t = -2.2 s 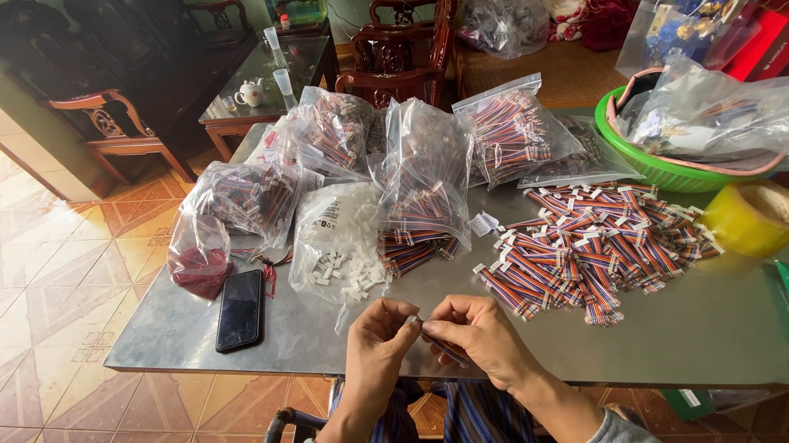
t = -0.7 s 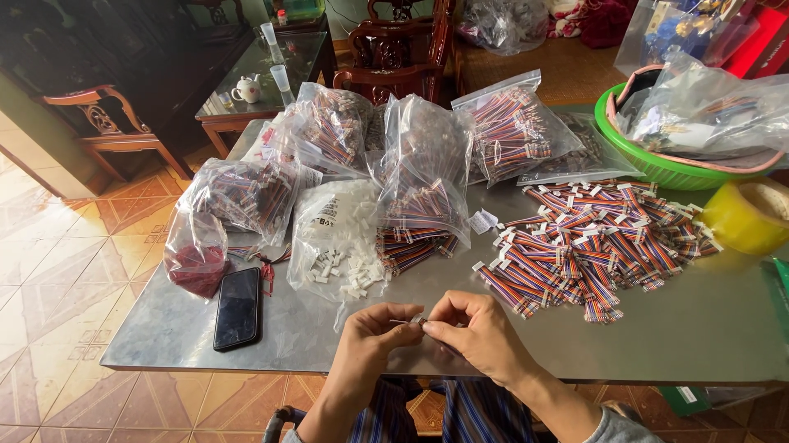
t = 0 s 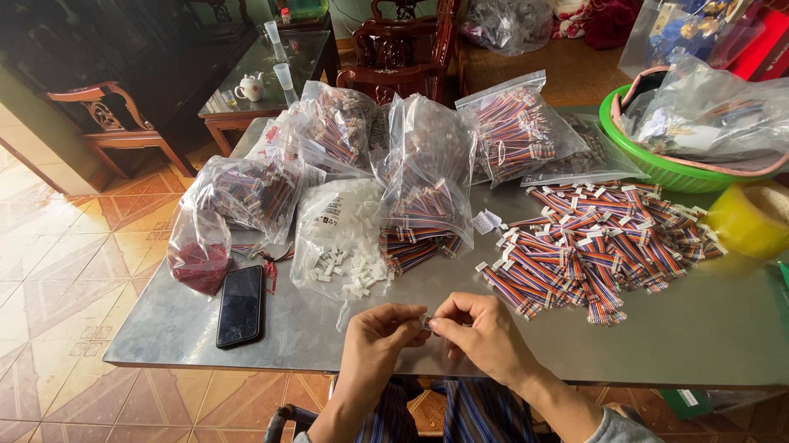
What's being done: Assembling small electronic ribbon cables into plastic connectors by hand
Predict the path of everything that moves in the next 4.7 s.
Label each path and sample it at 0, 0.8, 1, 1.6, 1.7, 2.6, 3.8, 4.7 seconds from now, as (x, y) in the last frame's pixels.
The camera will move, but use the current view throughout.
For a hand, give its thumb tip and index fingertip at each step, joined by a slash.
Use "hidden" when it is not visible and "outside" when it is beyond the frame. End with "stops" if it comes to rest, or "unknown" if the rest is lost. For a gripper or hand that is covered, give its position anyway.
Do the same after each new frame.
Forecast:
striped ribbon cable: (444, 332) (443, 327) (439, 325) (439, 322) (439, 321) (466, 308) (449, 323) (459, 319)
white plastic connector: (425, 322) (426, 319) (423, 315) (425, 312) (423, 313) (447, 297) hidden (440, 307)
striped ribbon cable: hidden hidden hidden hidden hidden hidden (435, 299) (419, 301)
left hand: (422, 322)/(427, 311) (419, 319)/(424, 309) (416, 311)/(426, 324) (418, 305)/(422, 326) (417, 304)/(422, 325) (416, 276)/(410, 254) (430, 310)/(435, 320) (412, 309)/(425, 302)
right hand: (430, 322)/(436, 335) (428, 322)/(434, 335) (428, 320)/(430, 330) (424, 319)/(428, 332) (422, 321)/(429, 335) (451, 305)/(456, 319) (435, 321)/(435, 325) (445, 312)/(454, 331)

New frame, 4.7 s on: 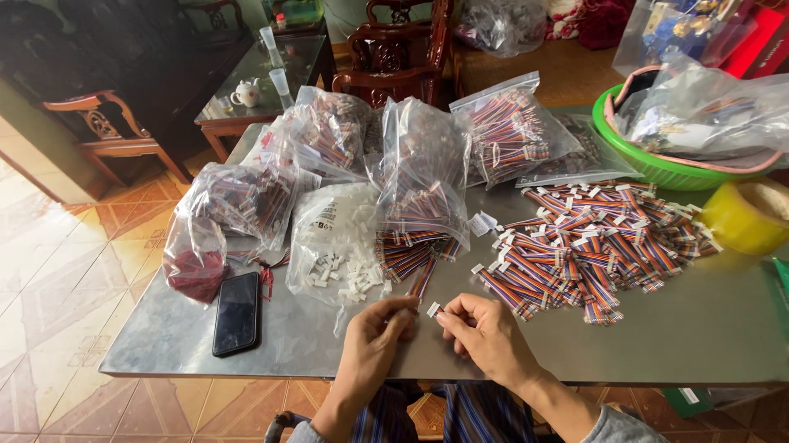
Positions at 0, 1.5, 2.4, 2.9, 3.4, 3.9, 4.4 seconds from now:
striped ribbon cable: (452, 321) (488, 297) stops
white plastic connector: (434, 310) (469, 278) stops
striped ribbon cable: (413, 304) (437, 357) (443, 364) (430, 328) (438, 318) stops
white plastic connector: hidden hidden hidden hidden hidden (382, 293) (416, 324)
left hand: (406, 312)/(419, 305) (429, 329)/(429, 315) (430, 332)/(422, 337) (419, 316)/(415, 334) (396, 283)/(389, 287) (391, 300)/(391, 294) (416, 332)/(416, 326)
right hand: (440, 315)/(448, 334) (423, 340)/(426, 346) (432, 345)/(444, 356) (423, 323)/(420, 338) (434, 318)/(436, 330) (432, 319)/(436, 330) (433, 322)/(430, 331)

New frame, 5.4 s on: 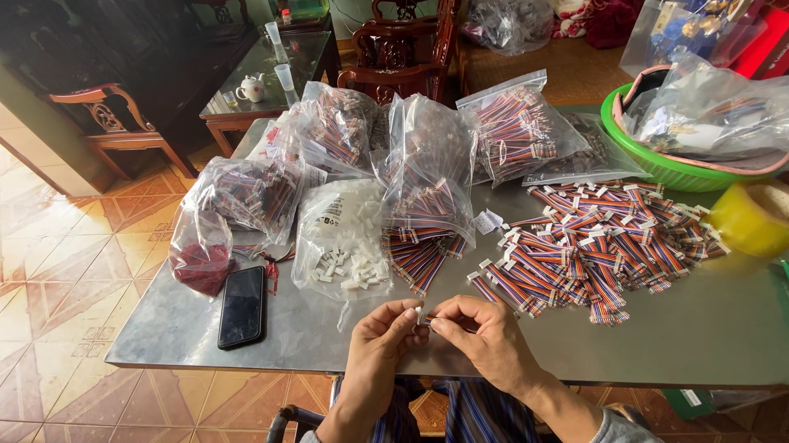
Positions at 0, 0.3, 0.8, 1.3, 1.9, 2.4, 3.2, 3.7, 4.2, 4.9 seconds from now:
striped ribbon cable: (444, 324) (443, 324) (446, 327) (448, 331) (443, 326) (446, 327) (443, 326) (436, 326) (441, 324) (457, 312)
white plastic connector: (418, 315) (420, 315) (427, 323) (430, 326) (429, 324) (432, 326) (428, 323) (425, 323) (421, 318) (438, 304)
left hand: (413, 312)/(421, 306) (415, 312)/(422, 307) (423, 321)/(431, 314) (424, 328)/(430, 317) (425, 326)/(431, 319) (422, 327)/(430, 318) (422, 326)/(430, 316) (419, 313)/(424, 331) (416, 308)/(418, 330) (429, 309)/(429, 315)
right hand: (436, 321)/(435, 332) (434, 322)/(436, 334) (439, 323)/(450, 343) (442, 329)/(447, 343) (439, 322)/(439, 331) (437, 330)/(442, 339) (436, 327)/(436, 339) (429, 321)/(429, 333) (424, 329)/(428, 337) (442, 314)/(447, 331)

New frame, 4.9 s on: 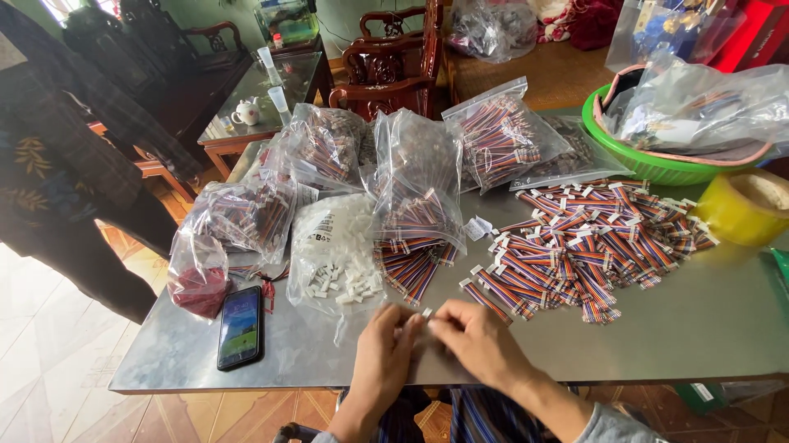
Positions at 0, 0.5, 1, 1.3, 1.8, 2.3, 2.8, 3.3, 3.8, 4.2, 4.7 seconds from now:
striped ribbon cable: (440, 321) (465, 303) (447, 318) (433, 336) (441, 321) (469, 302) (489, 309) stops
white plastic connector: (427, 314) (447, 295) (428, 313) (419, 331) (424, 314) (453, 296) (469, 290) stops
striped ribbon cable: (422, 284) (424, 278) (406, 306) (417, 313) (405, 304) (405, 302) (425, 316) (428, 327) (433, 358) (435, 372) (416, 341)
left hand: (418, 319)/(419, 326) (402, 301)/(410, 295) (402, 322)/(418, 324) (412, 321)/(414, 342) (408, 329)/(416, 320) (407, 326)/(407, 321) (427, 340)/(409, 331) (431, 354)/(406, 344) (418, 336)/(421, 331) (426, 339)/(422, 344) (408, 328)/(407, 340)
right hand: (432, 324)/(437, 341) (449, 304)/(456, 319) (437, 322)/(440, 330) (419, 340)/(426, 348) (431, 320)/(437, 336) (459, 303)/(468, 320) (432, 330)/(431, 322) (420, 345)/(427, 350) (422, 343)/(427, 352) (417, 348)/(430, 362) (411, 339)/(416, 353)

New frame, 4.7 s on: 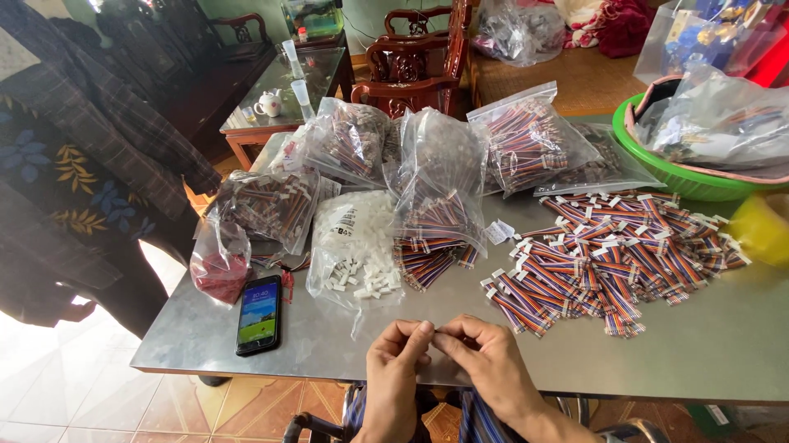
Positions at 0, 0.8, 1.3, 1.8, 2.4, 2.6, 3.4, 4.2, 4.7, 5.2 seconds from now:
striped ribbon cable: (438, 338) (446, 326) (453, 329) stops
white plastic connector: hidden hidden (429, 324) (432, 323) (438, 329) (443, 333) (440, 336) (437, 332) (440, 330) (440, 326)
left hand: (430, 325)/(429, 337) (366, 291)/(362, 292) (432, 327)/(431, 319) (425, 321)/(434, 311) (433, 325)/(442, 318) (436, 330)/(443, 320) (434, 338)/(443, 328) (432, 324)/(439, 332) (437, 330)/(440, 343) (434, 324)/(435, 342)
right hand: (433, 337)/(436, 351) (442, 326)/(446, 336) (445, 326)/(445, 337) (448, 330)/(446, 339) (450, 330)/(454, 347) (454, 333)/(461, 352) (449, 335)/(451, 346) (441, 338)/(444, 347) stops

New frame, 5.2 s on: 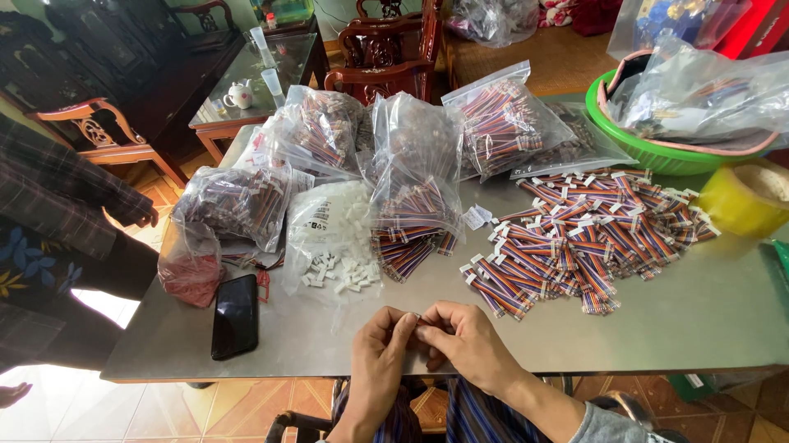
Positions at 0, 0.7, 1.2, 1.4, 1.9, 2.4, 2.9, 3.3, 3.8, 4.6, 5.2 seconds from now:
striped ribbon cable: (429, 325) (449, 308) (447, 308) (437, 318) (481, 285) stops
white plastic connector: (418, 317) (433, 300) (430, 301) (419, 309) (461, 278) stops
striped ribbon cable: hidden hidden (405, 264) (419, 298) (412, 295) (430, 311) (444, 328) (432, 359) (441, 363) (421, 320) (426, 321)
left hand: (412, 316)/(415, 333) (403, 272)/(404, 268) (395, 289)/(409, 285) (415, 310)/(419, 317) (408, 327)/(416, 318) (428, 336)/(404, 325) (437, 339)/(426, 310) (428, 329)/(422, 332) (427, 327)/(423, 332) (336, 286)/(335, 280) (385, 315)/(390, 302)
right hand: (416, 329)/(422, 342) (434, 309)/(440, 321) (429, 311)/(432, 319) (422, 323)/(423, 325) (467, 290)/(468, 280) (420, 334)/(421, 331) (434, 320)/(441, 327) (416, 340)/(427, 351) (418, 342)/(432, 358) (416, 321)/(421, 335) (419, 321)/(423, 337)

